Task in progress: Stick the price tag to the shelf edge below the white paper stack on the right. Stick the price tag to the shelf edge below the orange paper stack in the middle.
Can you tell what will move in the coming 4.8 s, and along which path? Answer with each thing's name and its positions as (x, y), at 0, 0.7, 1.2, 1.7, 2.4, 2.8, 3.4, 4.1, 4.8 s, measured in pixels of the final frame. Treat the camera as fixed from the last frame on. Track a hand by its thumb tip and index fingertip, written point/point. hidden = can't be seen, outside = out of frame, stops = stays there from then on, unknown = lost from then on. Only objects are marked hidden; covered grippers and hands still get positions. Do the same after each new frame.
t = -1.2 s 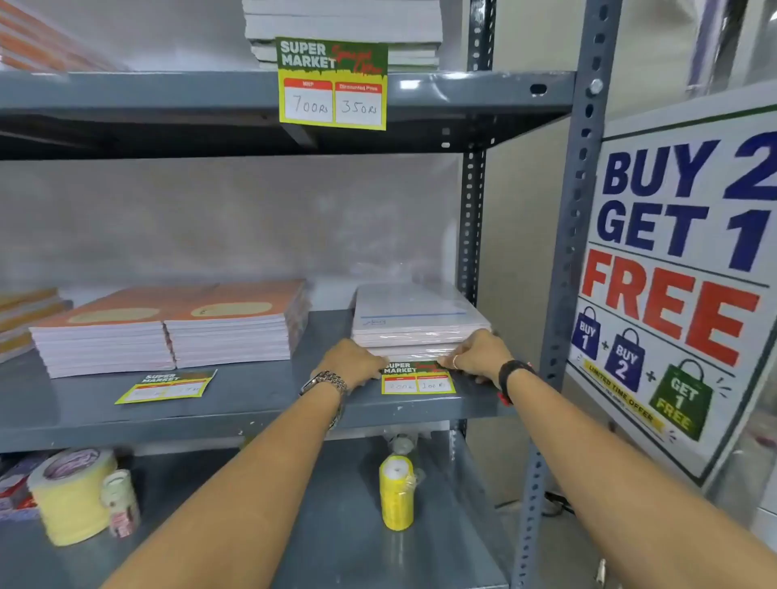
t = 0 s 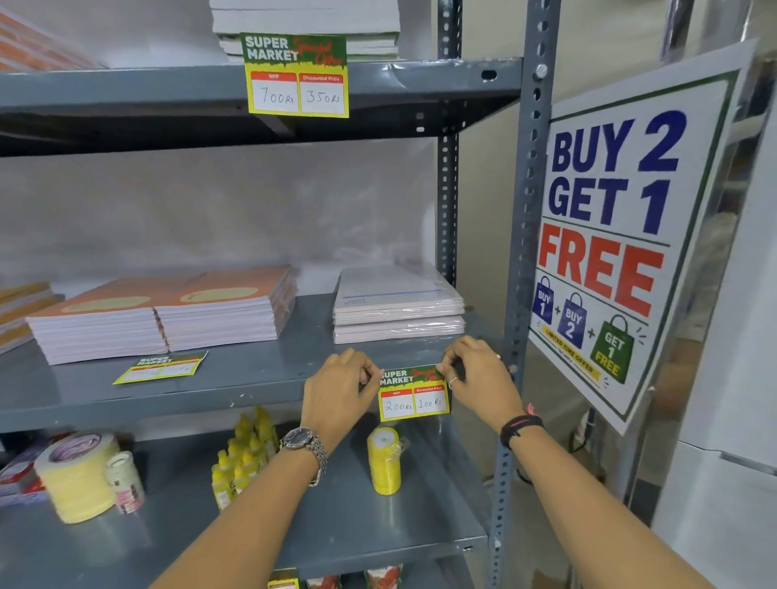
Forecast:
yellow and green price tag (246/164 Rs): (160, 368) (160, 368) (160, 368) (160, 368) (144, 366) (107, 387) (83, 428) (94, 430) (103, 424)
left hand: (380, 368)/(370, 375) (398, 371)/(404, 357) (387, 385)/(385, 358) (160, 347)/(172, 331) (140, 347)/(133, 357) (106, 363)/(110, 362) (89, 402)/(82, 407) (112, 407)/(131, 380) (110, 420)/(126, 379)
right hand: (441, 363)/(449, 371) (430, 368)/(435, 350) (420, 384)/(436, 349) (397, 383)/(406, 348) (194, 356)/(199, 359) (156, 373)/(171, 369) (140, 408)/(151, 401) (106, 402)/(157, 381) (128, 429)/(159, 377)

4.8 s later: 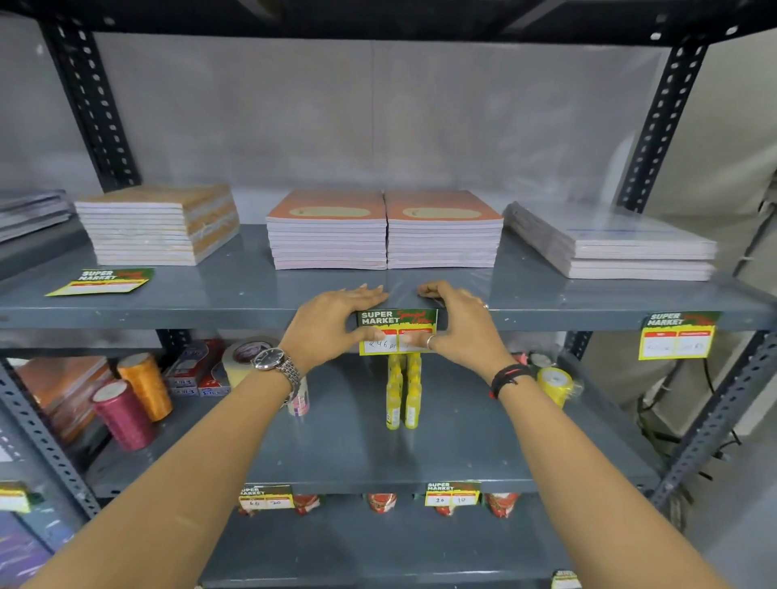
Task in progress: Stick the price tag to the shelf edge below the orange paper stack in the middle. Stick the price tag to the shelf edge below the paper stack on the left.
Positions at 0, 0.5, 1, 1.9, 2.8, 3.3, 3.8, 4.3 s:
yellow and green price tag (246/164 Rs): (397, 332) (388, 327) (335, 332) stops
yellow and green price tag (160/80 Rs): (101, 282) (101, 282) (101, 282) (81, 302) (77, 335) (86, 336) (91, 336) (94, 332)
left hand: (385, 329)/(387, 290) (359, 321)/(370, 290) (86, 266)/(78, 253) (31, 261)/(38, 273) (35, 307)/(33, 308) (63, 309)/(85, 293) (55, 315)/(68, 295) (58, 324)/(66, 288)
right hand: (406, 340)/(420, 292) (439, 329)/(419, 297) (147, 273)/(163, 260) (110, 275)/(106, 281) (102, 312)/(110, 316) (55, 315)/(117, 291) (105, 335)/(116, 295) (117, 328)/(116, 293)

